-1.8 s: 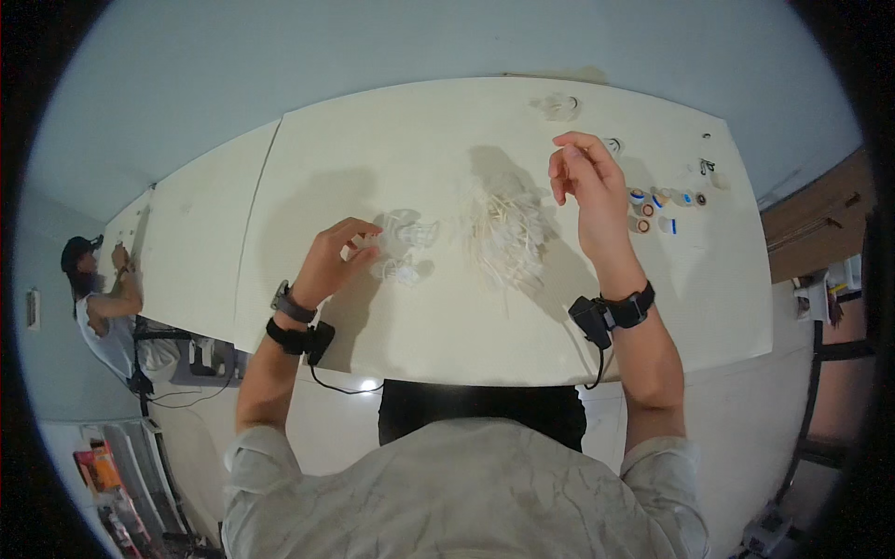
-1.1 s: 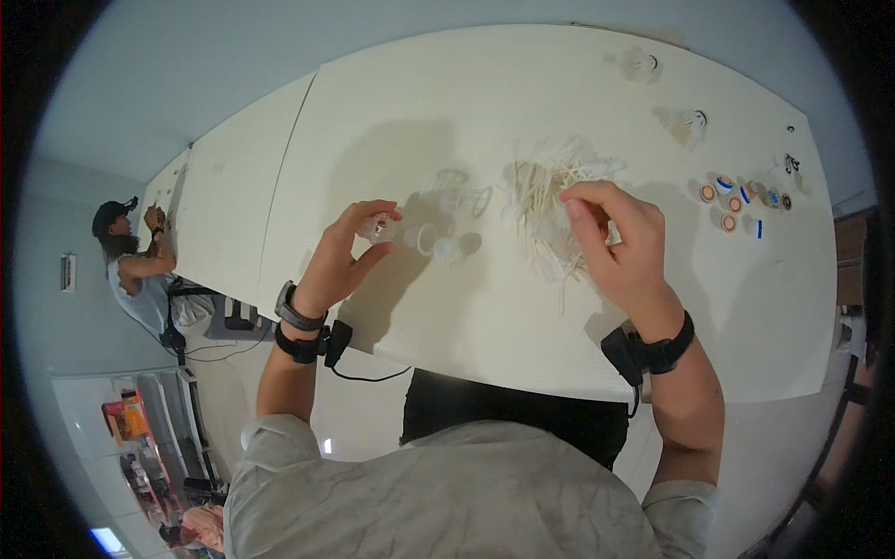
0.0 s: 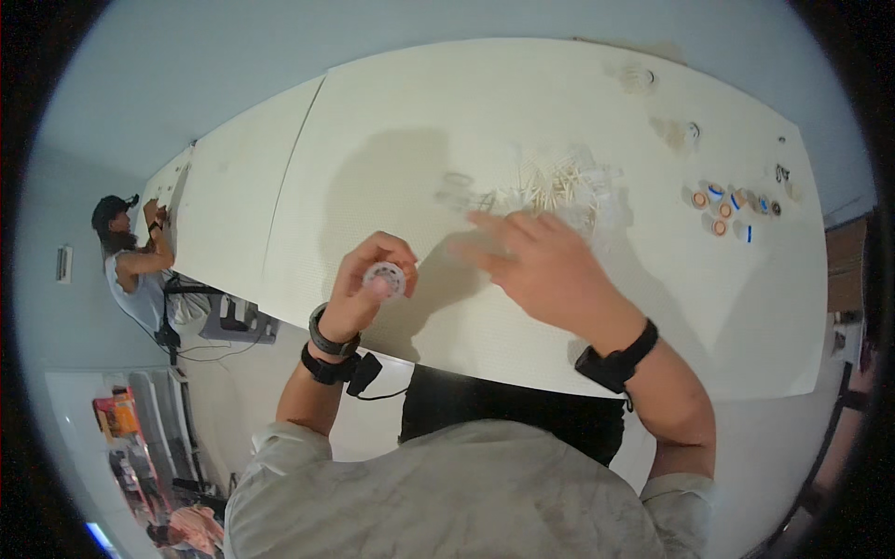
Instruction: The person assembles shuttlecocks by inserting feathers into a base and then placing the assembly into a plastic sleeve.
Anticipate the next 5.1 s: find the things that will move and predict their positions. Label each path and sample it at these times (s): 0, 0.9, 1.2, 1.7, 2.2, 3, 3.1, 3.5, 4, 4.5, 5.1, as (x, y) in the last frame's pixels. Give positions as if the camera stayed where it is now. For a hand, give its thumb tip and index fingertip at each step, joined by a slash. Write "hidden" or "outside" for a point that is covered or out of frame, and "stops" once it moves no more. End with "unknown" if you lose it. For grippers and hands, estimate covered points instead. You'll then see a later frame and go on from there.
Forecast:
white shuttlecock base with blue band: (744, 232) (744, 232) (744, 232) (744, 232) (744, 232) (744, 232) (744, 232) (744, 232) (744, 232) (722, 245) (657, 235)
clear plastic feather holder: (383, 281) (408, 310) (380, 315) (406, 328) (399, 313) (525, 324) (528, 323) (654, 325) (776, 266) hidden hidden
clear plastic feather holder: (385, 279) (432, 292) (407, 295) hidden hidden hidden hidden hidden hidden hidden hidden
clear plastic feather holder: (446, 257) (432, 280) (410, 284) hidden hidden hidden hidden hidden hidden hidden hidden
clear plastic feather holder: (478, 204) (478, 204) (478, 204) (433, 308) hidden hidden hidden hidden hidden hidden hidden
left hand: (364, 284)/(401, 262) (384, 273)/(454, 278) (381, 279)/(429, 283) (411, 290)/(450, 285) (393, 279)/(430, 280) (481, 280)/(510, 259) (493, 282)/(515, 260) (578, 280)/(597, 240) (641, 395)/(648, 393) (620, 434)/(623, 426) (619, 433)/(615, 426)
right hand: (498, 277)/(471, 250) (438, 302)/(442, 272) (474, 214)/(476, 174) (435, 321)/(400, 289) (440, 193)/(445, 188) (486, 356)/(506, 306) (489, 356)/(513, 308) (606, 340)/(632, 305) (759, 257)/(790, 231) (715, 252)/(722, 234) (715, 242)/(728, 222)

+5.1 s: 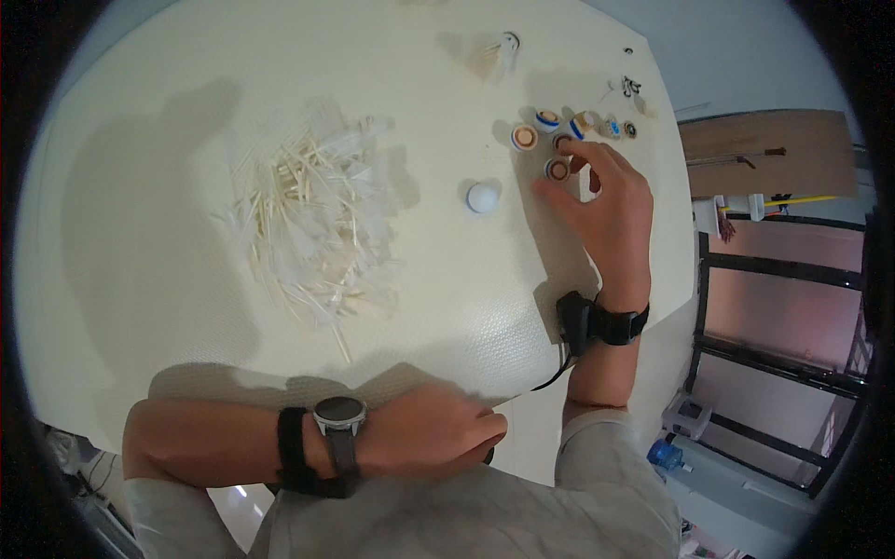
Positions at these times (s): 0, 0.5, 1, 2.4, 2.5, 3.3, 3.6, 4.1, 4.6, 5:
white shuttlecock base with blue band: (557, 169) (508, 191) (497, 205) stops
white shuttlecock base with blue band: (562, 143) (562, 143) hidden (561, 151) (562, 153) (544, 153) stops
white shuttlecock base with blue band: (524, 137) (524, 137) (521, 138) (534, 183) stops
white shuttlecock base with blue band: (580, 126) (580, 126) (580, 126) (580, 126) (580, 126) (580, 126) (575, 126) (580, 146) (577, 157) (564, 166)
right hand: (550, 183)/(567, 156) (509, 211)/(509, 177) (532, 170)/(528, 135) (563, 165)/(565, 145) (565, 165)/(568, 146) (572, 175)/(573, 159) (575, 157)/(570, 113) (584, 158)/(597, 142) (582, 169)/(584, 140) (565, 151)/(574, 120)

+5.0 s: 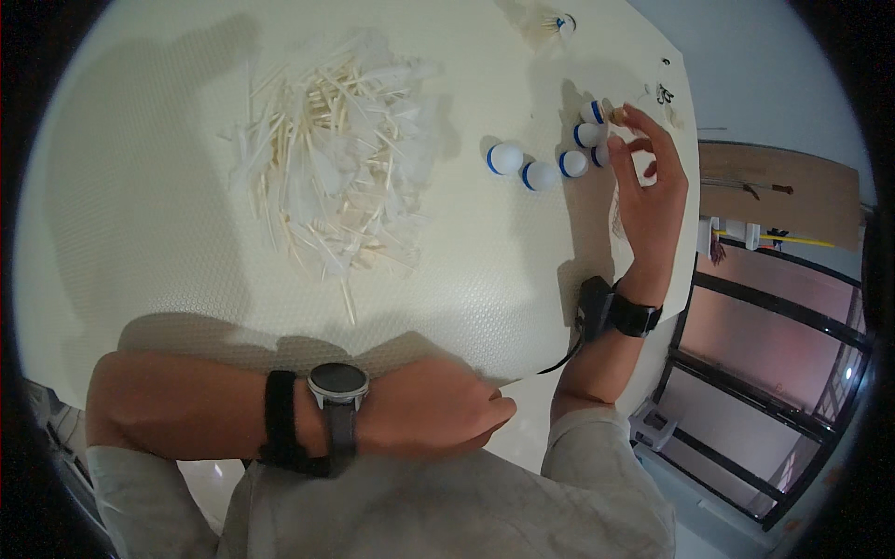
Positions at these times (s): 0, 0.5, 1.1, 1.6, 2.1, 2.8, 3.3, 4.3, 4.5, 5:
white shuttlecock base with blue band: (586, 136) (586, 136) (586, 136) (586, 136) (562, 140) (559, 141) (571, 148) (590, 144) stops
white shuttlecock base with blue band: (572, 164) (572, 164) (572, 164) (572, 164) (555, 164) (548, 180) (545, 190) stops
white shuttlecock base with blue band: (593, 112) (569, 117) (541, 144) (541, 144) (541, 144) (521, 137) (529, 135) stops
white shuttlecock base with blue band: (600, 155) (600, 155) (600, 155) (600, 155) (590, 153) (579, 165) (581, 174) (597, 178) stops
bare brown cork base: (618, 116) (618, 116) (618, 116) (618, 116) (618, 116) (618, 116) (618, 116) (606, 125) (562, 153) (532, 163)
left hand: (482, 424)/(476, 414) (485, 426)/(480, 415) (485, 419)/(480, 410) (480, 419)/(493, 408) (494, 199)/(538, 112) (492, 191)/(520, 119) (495, 190)/(531, 123) (490, 197)/(520, 104) (494, 198)/(527, 110) (497, 196)/(532, 117)
right hand: (604, 139)/(617, 113) (574, 120)/(574, 102) (571, 113)/(565, 101) (607, 134)/(612, 117) (534, 184)/(552, 126) (534, 201)/(555, 118) (526, 211)/(535, 125) (596, 135)/(607, 117) (563, 170)/(584, 139) (565, 169)/(572, 141)

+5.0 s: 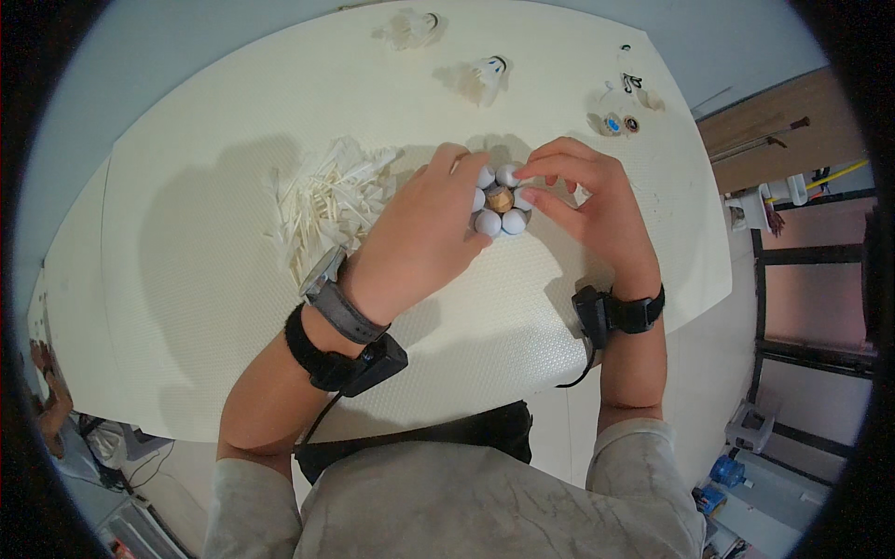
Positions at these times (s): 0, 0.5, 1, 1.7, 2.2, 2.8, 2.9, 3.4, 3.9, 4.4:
left hand: (480, 235)/(485, 162) (482, 228)/(488, 170) (484, 226)/(488, 168) (485, 228)/(490, 168) (479, 227)/(484, 172) (476, 228)/(492, 181) (479, 235)/(494, 197) (477, 232)/(495, 198) (474, 233)/(498, 162) (480, 234)/(487, 159)
right hand: (528, 195)/(523, 169) (507, 211)/(504, 186) (509, 205)/(506, 189) (519, 234)/(514, 159) (506, 246)/(503, 171) (513, 241)/(507, 173) (512, 239)/(509, 175) (508, 239)/(506, 174) (510, 240)/(508, 168) (498, 212)/(502, 185)

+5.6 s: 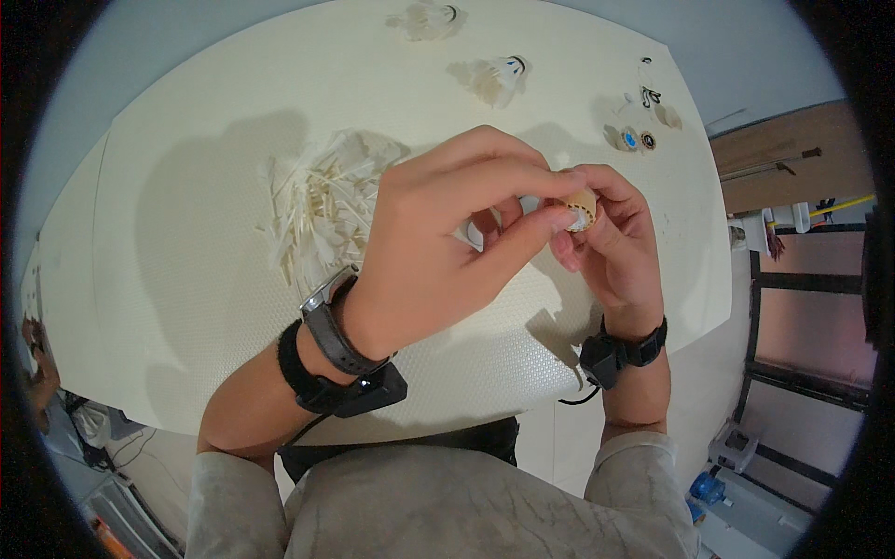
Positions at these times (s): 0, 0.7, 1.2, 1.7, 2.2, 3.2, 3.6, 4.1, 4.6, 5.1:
bare brown cork base: (580, 208) (582, 219) (569, 206) (506, 202) (502, 200) (490, 206) stops
left hand: (541, 219)/(572, 178) (541, 222)/(576, 190) (535, 199)/(564, 172) (478, 124)/(491, 101) (491, 218)/(500, 173) (474, 249)/(493, 165) (479, 251)/(495, 175) (480, 247)/(499, 172) (481, 239)/(493, 186) (476, 237)/(491, 183)
right hand: (595, 212)/(559, 169) (594, 223)/(562, 181) (582, 214)/(558, 179) (511, 212)/(513, 191) (525, 218)/(528, 180) (512, 235)/(494, 220) (524, 237)/(526, 168) (513, 254)/(509, 172) (516, 249)/(509, 184) (512, 246)/(505, 208)

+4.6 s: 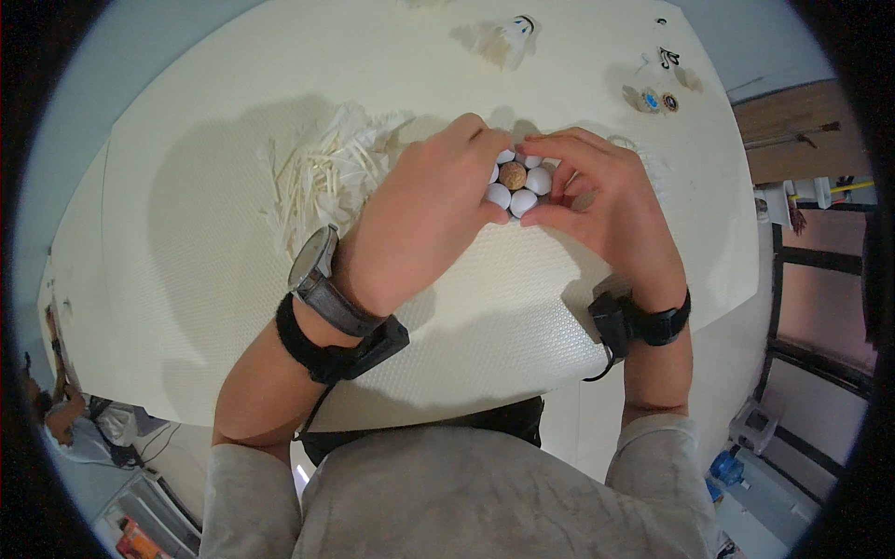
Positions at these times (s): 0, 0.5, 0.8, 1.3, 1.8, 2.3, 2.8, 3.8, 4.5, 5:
white shuttlecock base with blue band: (494, 173) (492, 173) (491, 174) (489, 174) (484, 173) (478, 172) (468, 167) (474, 165) (466, 169) (467, 169)
white shuttlecock base with blue band: (498, 196) (498, 196) (499, 197) (494, 196) (493, 196) (488, 194) (482, 188) stops
white shuttlecock base with blue band: (505, 157) (507, 153) (508, 154) (499, 156) (500, 155) (496, 155) (490, 151) stops
left hand: (496, 210)/(506, 154) (492, 208)/(504, 151) (496, 211)/(506, 154) (493, 213)/(498, 155) (491, 211)/(494, 154) (488, 210)/(496, 149) (479, 203)/(487, 147) (474, 198)/(495, 140) (475, 197)/(485, 149) (475, 196)/(483, 148)
right hand: (535, 220)/(524, 151) (531, 217)/(521, 176) (531, 214)/(523, 176) (525, 215)/(521, 130) (526, 219)/(525, 153) (525, 217)/(528, 143) (529, 214)/(524, 151) (515, 221)/(519, 154) (532, 210)/(531, 151) (535, 211)/(534, 155)

